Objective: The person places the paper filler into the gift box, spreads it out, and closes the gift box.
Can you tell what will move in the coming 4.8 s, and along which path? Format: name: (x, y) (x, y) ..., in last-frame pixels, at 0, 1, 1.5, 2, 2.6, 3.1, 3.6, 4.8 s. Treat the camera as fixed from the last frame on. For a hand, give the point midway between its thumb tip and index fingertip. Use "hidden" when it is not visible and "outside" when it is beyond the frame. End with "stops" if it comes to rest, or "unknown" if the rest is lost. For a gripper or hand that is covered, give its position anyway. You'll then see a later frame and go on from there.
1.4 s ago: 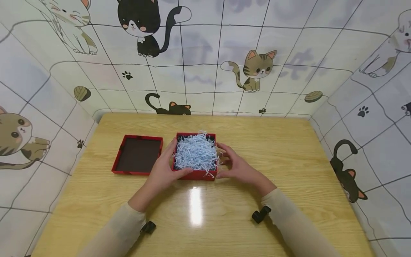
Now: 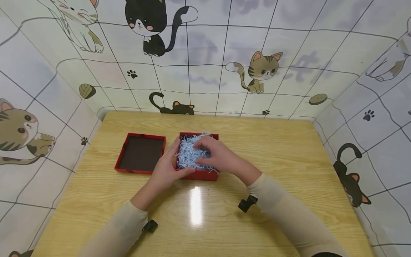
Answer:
right hand: (197, 155) (208, 143) (209, 132) (206, 135) (206, 135) (197, 153) (197, 154) (220, 145)

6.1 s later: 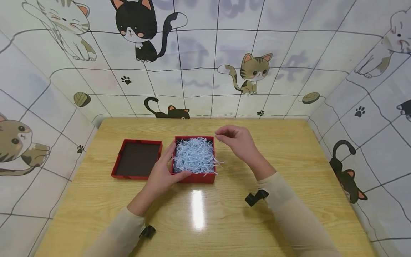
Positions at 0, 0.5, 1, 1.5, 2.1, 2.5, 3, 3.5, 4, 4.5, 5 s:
right hand: (218, 136) (196, 141) (196, 149) (187, 154) (177, 161) (181, 162) (180, 156) (214, 149) (214, 165) (215, 167) (213, 163)

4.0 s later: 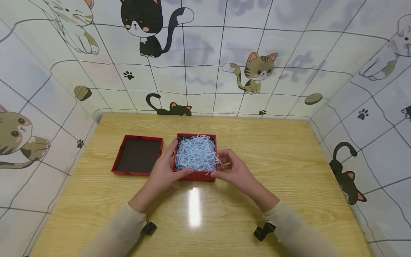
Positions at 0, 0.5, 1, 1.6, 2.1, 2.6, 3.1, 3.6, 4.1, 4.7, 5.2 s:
right hand: (216, 163) (217, 166) (215, 162) (197, 157) (192, 156) (190, 159) (190, 158) (188, 157) (189, 158) (183, 160) (184, 161)

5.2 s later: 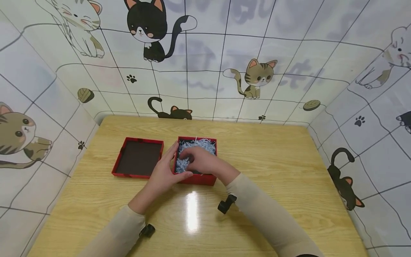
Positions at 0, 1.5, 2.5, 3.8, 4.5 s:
right hand: (185, 163) (195, 158) (191, 157) (195, 162) (193, 148)

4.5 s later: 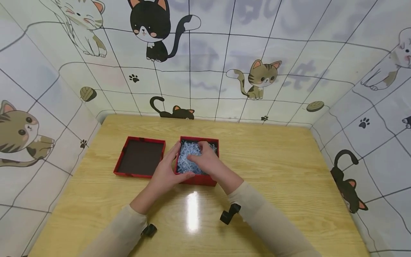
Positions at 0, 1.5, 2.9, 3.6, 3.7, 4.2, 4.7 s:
light blue shredded paper filler: (195, 158) (203, 160) stops
red gift box lid with ribbon bow: (140, 157) (140, 157) (139, 158) (135, 149) (135, 147) (140, 137) (161, 135)
left hand: (189, 158) (173, 154) (130, 163) (124, 155) (123, 153) (128, 143) (149, 141)
right hand: (195, 149) (181, 156) (155, 164) (151, 154) (151, 152) (156, 142) (179, 139)

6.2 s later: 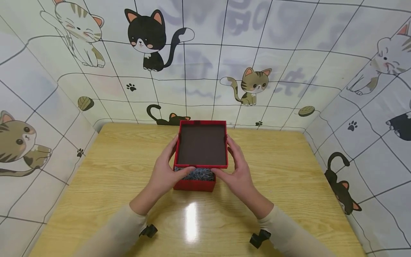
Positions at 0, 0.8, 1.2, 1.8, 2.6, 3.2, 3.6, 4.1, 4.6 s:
red gift box lid with ribbon bow: (202, 144) (209, 143) (210, 143) (210, 145) (216, 138) (217, 137) (211, 138) (208, 139) (206, 141)
right hand: (222, 153) (228, 150) (228, 149) (231, 145) (235, 142) (239, 136) (228, 143) (225, 149) (225, 149)

